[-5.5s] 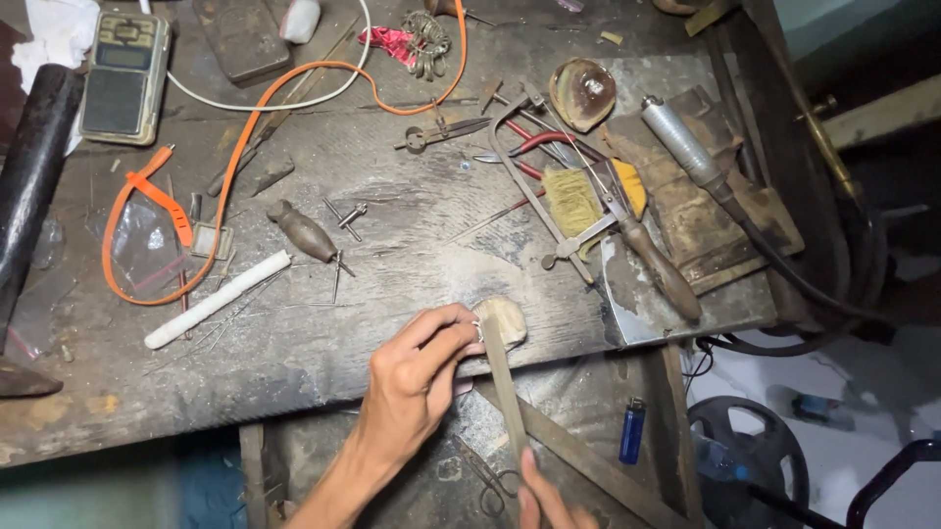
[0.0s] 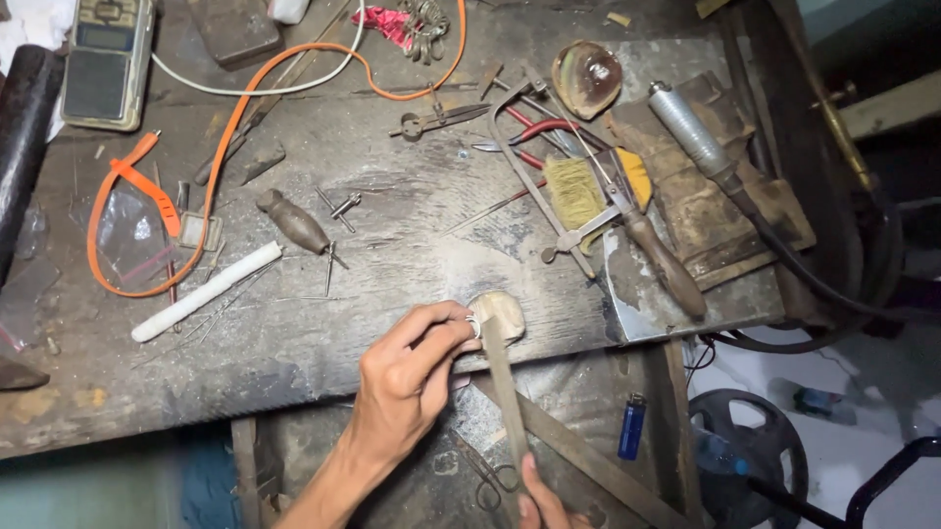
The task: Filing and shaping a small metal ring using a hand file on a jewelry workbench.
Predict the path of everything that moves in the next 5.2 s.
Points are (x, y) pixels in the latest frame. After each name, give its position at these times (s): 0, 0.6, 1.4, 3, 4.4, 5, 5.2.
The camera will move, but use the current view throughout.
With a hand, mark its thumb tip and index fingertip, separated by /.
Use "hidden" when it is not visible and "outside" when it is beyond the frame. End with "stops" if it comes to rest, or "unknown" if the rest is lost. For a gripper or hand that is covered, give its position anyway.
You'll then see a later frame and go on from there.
flat metal hand file: hidden hidden (505, 310) (525, 321) (527, 320) (538, 308) (532, 311)
left hand: (460, 335)/(471, 329) (466, 338)/(473, 330) (488, 353)/(466, 330) unknown

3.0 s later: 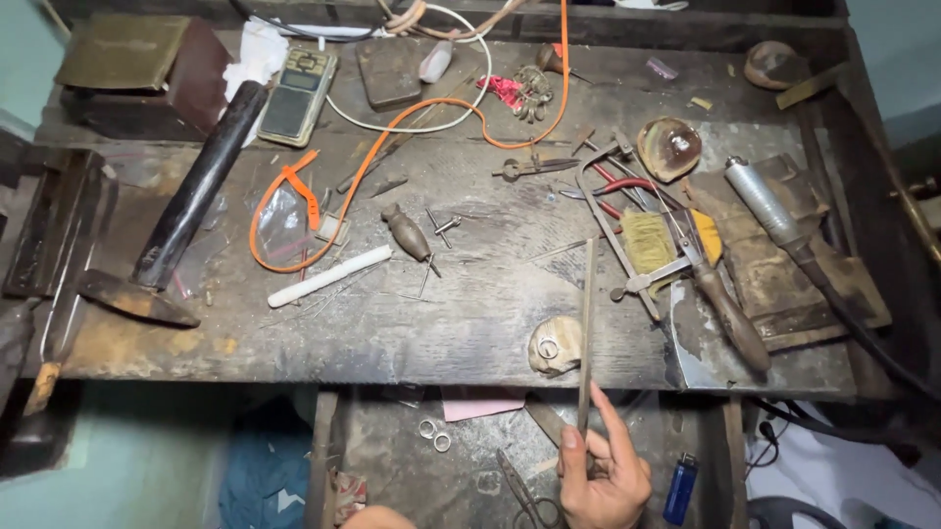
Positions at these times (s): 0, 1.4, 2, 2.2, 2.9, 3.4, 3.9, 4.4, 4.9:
flat metal hand file: (585, 347) (588, 345) (599, 339) (593, 340) (621, 393) (599, 423) (606, 423) (613, 418) (608, 423)
small silver ring: (548, 348) (548, 348) (544, 351) (538, 351) (591, 358) stops
right hand: (567, 430)/(598, 391) (570, 424)/(602, 384) (580, 420)/(582, 402) (574, 422)/(581, 403) (611, 475)/(636, 431) (614, 508)/(609, 469) (622, 498)/(618, 464) (623, 490)/(627, 458) (621, 496)/(620, 463)

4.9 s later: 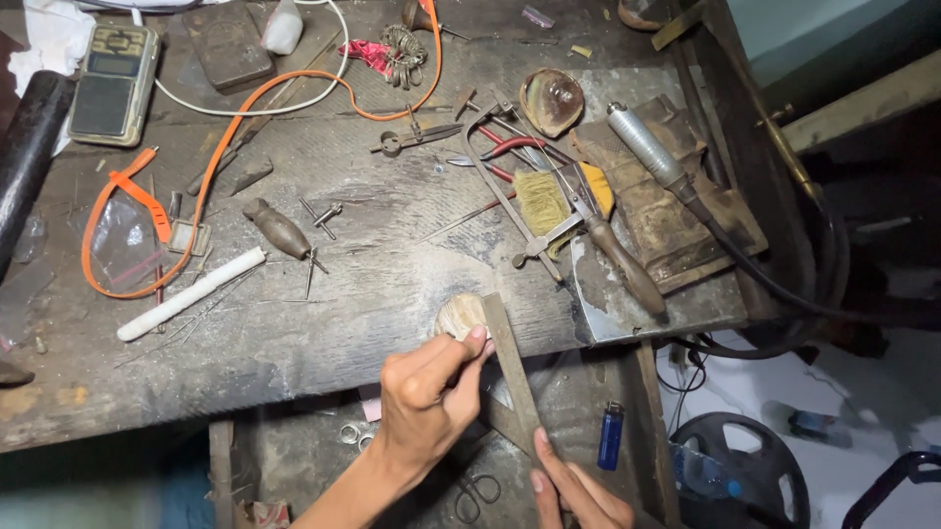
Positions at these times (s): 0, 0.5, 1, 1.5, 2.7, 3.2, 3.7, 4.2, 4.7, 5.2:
flat metal hand file: (522, 395) (514, 384) (499, 335) (506, 309) (489, 300) (528, 411) (500, 345) (506, 324) (514, 389) (488, 312)
right hand: (541, 464)/(536, 433) (532, 454)/(523, 424) (512, 411)/(510, 378) (514, 393)/(517, 357) (504, 382)/(503, 342) (550, 482)/(535, 452) (515, 416)/(511, 379) (516, 406)/(515, 370) (528, 456)/(524, 423) (501, 396)/(501, 354)

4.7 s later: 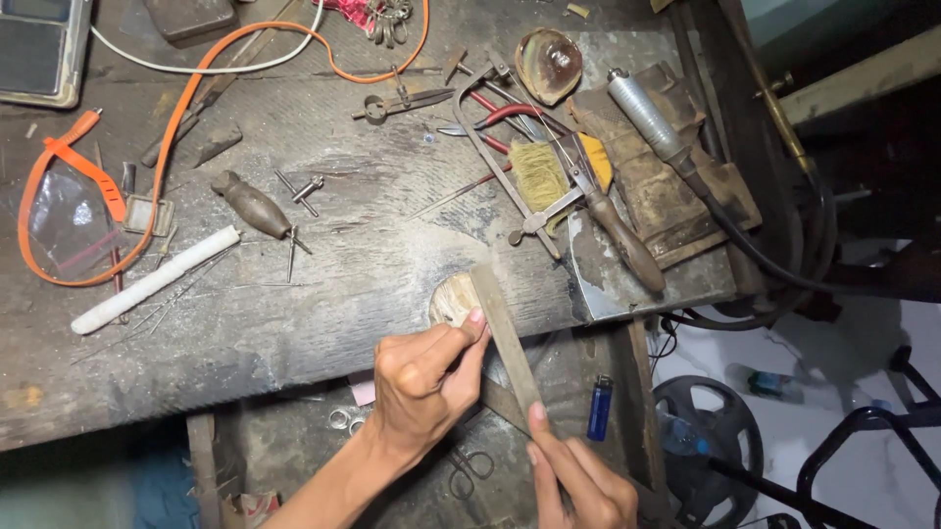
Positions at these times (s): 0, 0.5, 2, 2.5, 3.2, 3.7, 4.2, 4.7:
flat metal hand file: (519, 373) (492, 295) (494, 302) (521, 361) (503, 324) (512, 311) (504, 334) (515, 316)
right hand: (535, 441)/(531, 408) (507, 381)/(507, 339) (507, 382)/(508, 340) (538, 432)/(535, 397) (516, 401)/(517, 362) (523, 393)/(525, 355) (519, 412)/(519, 372) (529, 398)/(533, 357)

